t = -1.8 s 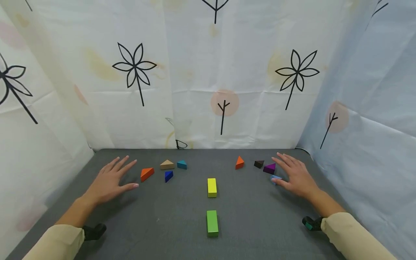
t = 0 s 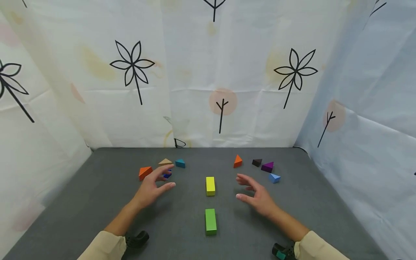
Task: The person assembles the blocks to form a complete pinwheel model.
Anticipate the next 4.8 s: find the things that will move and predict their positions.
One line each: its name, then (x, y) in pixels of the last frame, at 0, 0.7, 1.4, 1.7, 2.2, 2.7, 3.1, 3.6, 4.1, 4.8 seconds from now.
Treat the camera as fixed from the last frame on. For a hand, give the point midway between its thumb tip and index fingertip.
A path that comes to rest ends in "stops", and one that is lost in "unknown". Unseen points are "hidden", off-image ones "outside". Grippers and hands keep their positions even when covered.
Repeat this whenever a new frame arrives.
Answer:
green rectangular block: (211, 221) (211, 221) (211, 221) (211, 221) (211, 221) (210, 220) (212, 211) (212, 204) stops
left hand: (171, 176) (189, 177) (205, 183) stops
right hand: (236, 187) (225, 198) (215, 216) (212, 218) (211, 219) (210, 219) (211, 211) (212, 204) stops

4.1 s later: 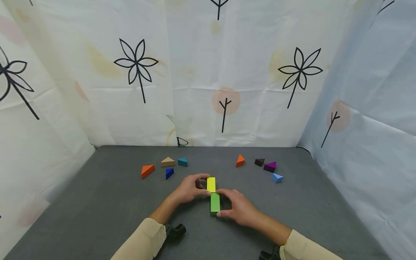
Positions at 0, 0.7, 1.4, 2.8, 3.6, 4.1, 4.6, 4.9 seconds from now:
left hand: (209, 186) (209, 184) (210, 186) (214, 196) (214, 196) unknown
right hand: (215, 205) (213, 205) (212, 205) (223, 194) (242, 170) (252, 163) (256, 162) (257, 162)

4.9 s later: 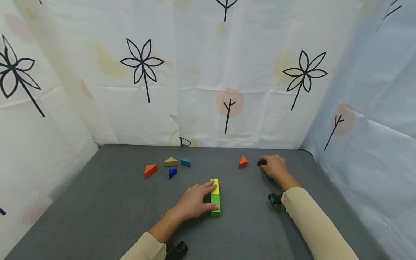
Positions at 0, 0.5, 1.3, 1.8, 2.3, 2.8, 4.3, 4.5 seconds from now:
dark brown triangular block: (262, 162) (261, 161) (251, 164) (241, 167) (231, 168) (225, 170) (213, 176) (213, 176)
right hand: (260, 163) (259, 163) (247, 165) (236, 168) (227, 170) (220, 172) (213, 176) (213, 177)

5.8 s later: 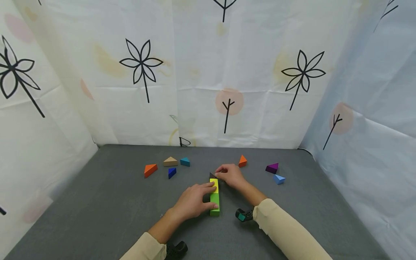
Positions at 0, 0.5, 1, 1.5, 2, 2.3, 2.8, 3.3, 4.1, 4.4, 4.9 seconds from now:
orange triangular block: (242, 162) (242, 162) (242, 162) (242, 163) (240, 164) (239, 165) (232, 166) (225, 168) (218, 172) stops
right hand: (215, 175) (228, 165) (235, 161) (240, 163) (240, 164) (237, 166) (231, 168) (223, 170) (216, 174) stops

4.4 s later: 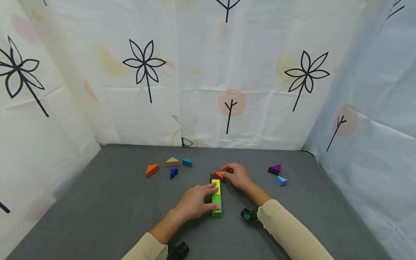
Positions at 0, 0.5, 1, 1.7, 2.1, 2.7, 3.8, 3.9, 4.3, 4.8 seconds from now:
right hand: (221, 173) (220, 174) (219, 174) (218, 176) (218, 175) (218, 177) (218, 176) (218, 175) (216, 172) (209, 174)

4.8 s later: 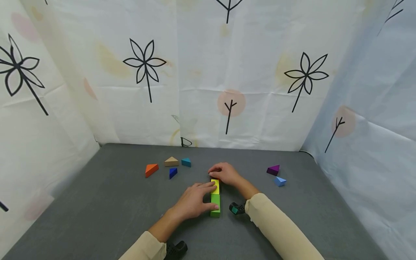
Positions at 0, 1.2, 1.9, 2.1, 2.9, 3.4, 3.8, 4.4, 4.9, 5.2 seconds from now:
light blue triangular block: (280, 181) (280, 181) (280, 181) (280, 181) (280, 181) (280, 179) (275, 174) (259, 164) (247, 161) (240, 162)
right hand: (208, 174) (226, 167) (253, 160) (260, 163) (275, 178) (277, 181) (272, 176) (256, 165) (244, 162) (237, 163)

